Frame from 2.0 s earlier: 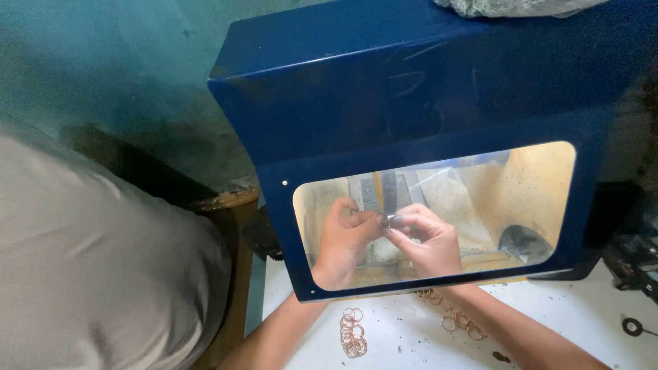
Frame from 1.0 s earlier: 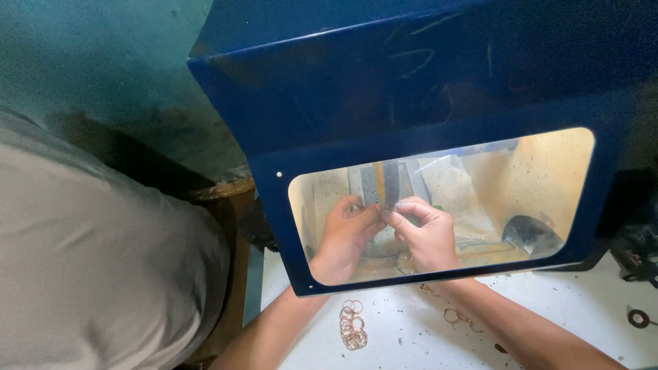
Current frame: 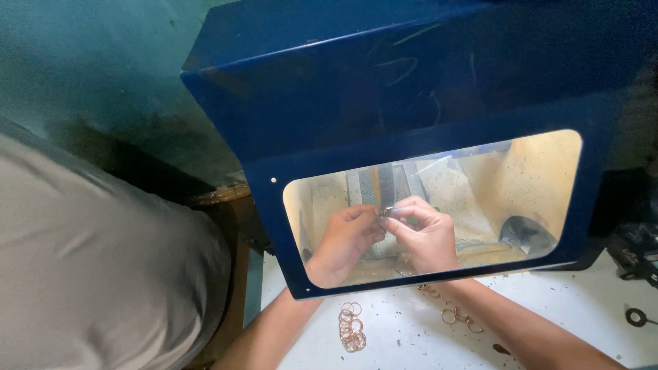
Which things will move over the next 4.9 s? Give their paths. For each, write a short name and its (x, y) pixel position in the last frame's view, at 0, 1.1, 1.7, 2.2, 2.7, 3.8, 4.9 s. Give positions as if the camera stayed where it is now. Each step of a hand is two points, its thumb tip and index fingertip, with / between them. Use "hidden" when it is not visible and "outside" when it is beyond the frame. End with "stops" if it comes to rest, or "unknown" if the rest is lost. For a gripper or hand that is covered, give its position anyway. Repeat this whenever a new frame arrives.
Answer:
small metal ring: (383, 213) (376, 220) (378, 213) (384, 215) (388, 213) (380, 208) (383, 257)
left hand: (380, 211)/(387, 214) (374, 218)/(371, 211) (377, 214)/(363, 203) (382, 215)/(370, 202) (391, 226)/(384, 210) (378, 214)/(366, 197) (346, 201)/(357, 198)
right hand: (381, 219)/(383, 218) (378, 225)/(374, 224) (380, 212)/(378, 213) (383, 212)/(378, 215) (392, 218)/(385, 216) (378, 210)/(374, 213) (390, 259)/(383, 260)

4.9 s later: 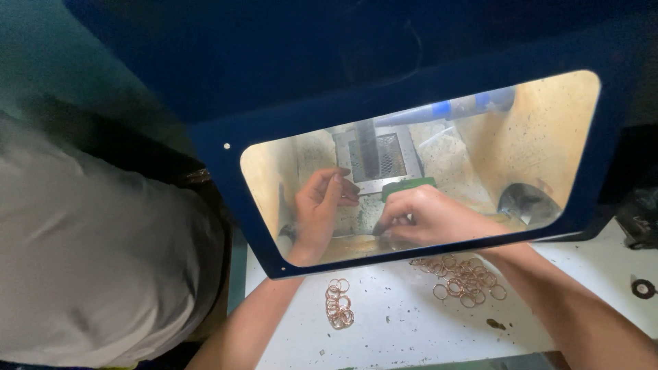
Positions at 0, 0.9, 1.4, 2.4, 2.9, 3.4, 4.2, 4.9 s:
small metal ring: (377, 233) (342, 287) hidden hidden hidden hidden hidden hidden
small metal ring: hidden hidden hidden hidden (377, 195) (361, 196) (351, 182) (353, 184)
green polishing compound bar: (408, 188) (408, 188) (408, 188) (408, 188) (403, 193) (399, 197) (388, 191) (389, 184)
left hand: (339, 176)/(350, 173) (333, 176)/(349, 179) (330, 173)/(344, 174) (333, 179)/(351, 181) (379, 213)/(378, 196) (368, 203)/(367, 191) (353, 186)/(350, 170) (353, 185)/(362, 174)
right hand: (385, 236)/(378, 236) (343, 271)/(331, 272) (360, 297)/(367, 287) (364, 273)/(374, 271) (377, 198)/(374, 206) (401, 192)/(399, 176) (379, 204)/(382, 183) (374, 192)/(397, 147)

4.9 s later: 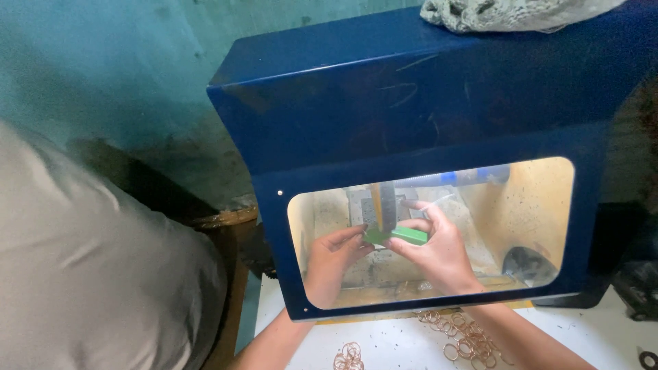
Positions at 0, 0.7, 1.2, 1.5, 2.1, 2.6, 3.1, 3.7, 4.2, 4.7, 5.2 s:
small metal ring: (364, 234) (369, 239) (376, 241) (364, 235) (378, 243) (381, 244) (382, 249) (388, 246) (384, 249) stops
green polishing compound bar: (397, 236) (403, 237) (413, 236) (411, 253) hidden hidden hidden hidden hidden hidden hidden
left hand: (364, 235)/(372, 225) (369, 239)/(378, 231) (374, 242)/(382, 233) (365, 237)/(367, 226) (375, 242)/(377, 236) (375, 240)/(378, 234) (379, 255)/(382, 243) (384, 245)/(382, 242) (378, 254)/(382, 240) stops
right hand: (383, 242)/(404, 204) (392, 241)/(410, 208) (402, 245)/(407, 220) (408, 259)/(406, 239) (384, 256)/(373, 244) (386, 255)/(375, 239) (383, 258)/(376, 264) (392, 243)/(392, 258) (386, 257)/(385, 261) (388, 248)/(381, 249) (386, 255)/(379, 253)

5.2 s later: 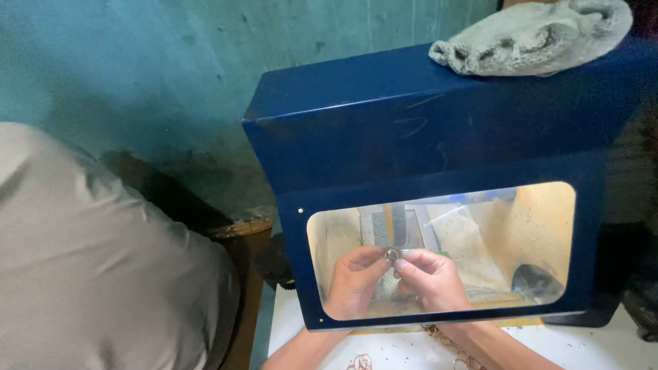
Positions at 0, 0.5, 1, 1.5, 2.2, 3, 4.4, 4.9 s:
left hand: (389, 258)/(392, 249) (392, 253)/(392, 251) (390, 253)/(392, 247) (391, 263)/(390, 255) (388, 254)/(381, 240) (391, 256)/(387, 253) (385, 257)/(386, 252) (387, 254)/(389, 244)

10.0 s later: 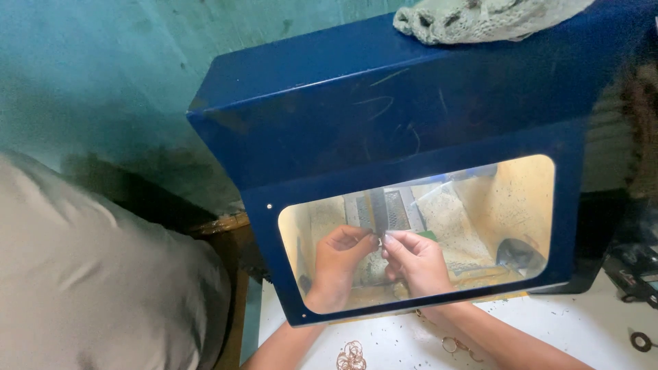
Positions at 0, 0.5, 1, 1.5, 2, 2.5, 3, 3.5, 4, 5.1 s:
small metal ring: (380, 243) (377, 241) (377, 237) (380, 235) (380, 232) (379, 231) (377, 229) (380, 239) (381, 237) (379, 228)
left hand: (377, 237)/(374, 235) (373, 243)/(372, 242) (372, 233)/(370, 221) (380, 228)/(386, 232) (383, 227)/(380, 224) (386, 227)/(378, 225) (382, 223)/(371, 226) (380, 239)/(372, 228) (382, 238)/(376, 235) (378, 227)/(377, 224)

